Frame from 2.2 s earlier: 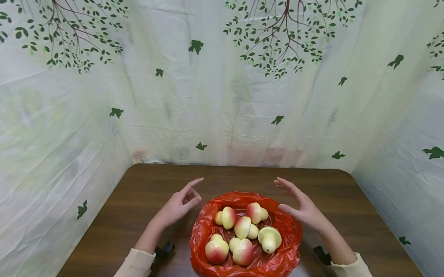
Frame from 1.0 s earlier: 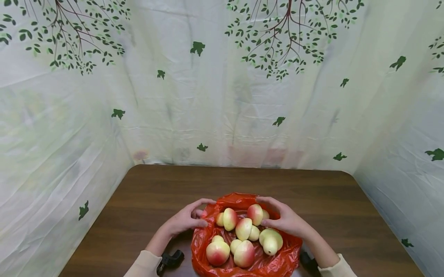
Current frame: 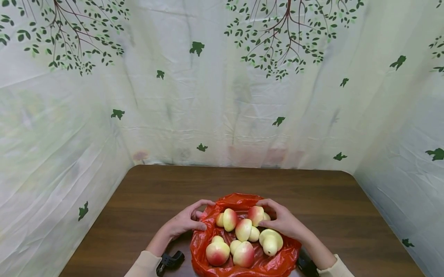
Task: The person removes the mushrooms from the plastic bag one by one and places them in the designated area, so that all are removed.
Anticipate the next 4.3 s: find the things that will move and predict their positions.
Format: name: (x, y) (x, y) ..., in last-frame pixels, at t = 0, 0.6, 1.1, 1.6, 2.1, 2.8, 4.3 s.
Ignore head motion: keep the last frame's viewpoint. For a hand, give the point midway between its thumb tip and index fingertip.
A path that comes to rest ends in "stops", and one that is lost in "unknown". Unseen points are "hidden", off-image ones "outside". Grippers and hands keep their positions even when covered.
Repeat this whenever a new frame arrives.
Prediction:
red-capped yellow toy mushroom: (258, 216) (259, 212) (267, 203) (279, 188) (283, 181) (287, 176) (287, 175)
right hand: (250, 214) (252, 209) (261, 200) (274, 187) (277, 179) (282, 173) (281, 170)

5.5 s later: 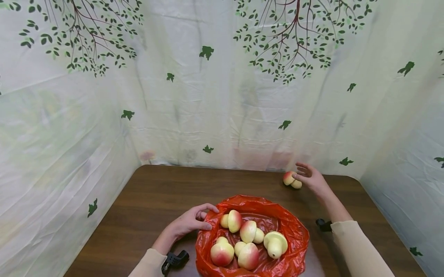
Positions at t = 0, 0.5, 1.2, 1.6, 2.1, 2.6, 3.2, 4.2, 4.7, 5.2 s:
red-capped yellow toy mushroom: (275, 245) (275, 245) (275, 245) (275, 245) (275, 245) (275, 245) (275, 246) (277, 227) (283, 214) (293, 199)
right hand: (288, 168) (288, 173) (282, 200) (276, 213) (269, 230) (269, 240) (268, 241) (270, 223) (277, 210) (288, 198)

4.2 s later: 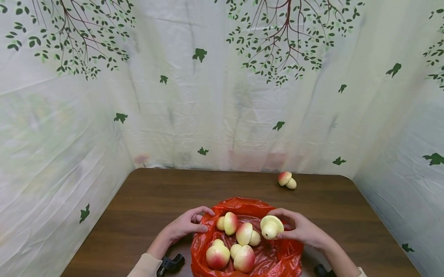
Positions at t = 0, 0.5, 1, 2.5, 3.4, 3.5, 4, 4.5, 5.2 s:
red-capped yellow toy mushroom: (272, 228) (278, 214) (287, 200) (305, 176) (295, 174) stops
right hand: (266, 224) (272, 211) (282, 198) (302, 176) (298, 176) (298, 176) (299, 174) (300, 168) (288, 175)

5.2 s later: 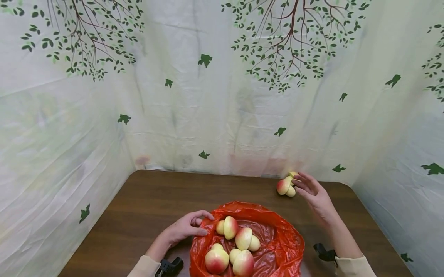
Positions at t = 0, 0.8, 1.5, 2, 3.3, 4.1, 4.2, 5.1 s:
red-capped yellow toy mushroom: (247, 240) (247, 240) (247, 240) (247, 240) (248, 233) (267, 209) (272, 205) (297, 190)
right hand: (289, 180) (266, 193) (239, 220) (236, 226) (238, 228) (259, 203) (264, 199) (290, 182)

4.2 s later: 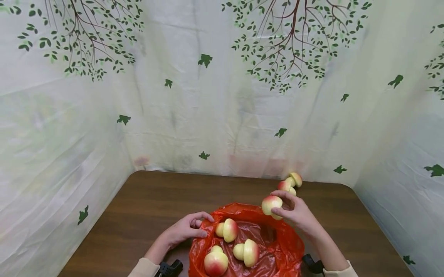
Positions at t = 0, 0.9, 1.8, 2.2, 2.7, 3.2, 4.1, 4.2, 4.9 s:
red-capped yellow toy mushroom: (273, 207) (298, 191) (314, 185) (314, 187) (313, 189) (314, 189) (321, 189) stops
right hand: (264, 201) (291, 184) (307, 178) (309, 180) (307, 182) (308, 181) (313, 178) (313, 177) (306, 170)

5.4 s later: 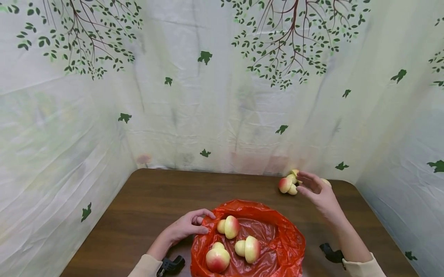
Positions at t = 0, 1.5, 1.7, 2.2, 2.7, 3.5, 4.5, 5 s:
red-capped yellow toy mushroom: (248, 249) (248, 249) (248, 249) (248, 249) (248, 248) (253, 234) (286, 197) (300, 187)
right hand: (291, 180) (244, 235) (242, 239) (242, 244) (242, 244) (250, 231) (283, 196) (297, 185)

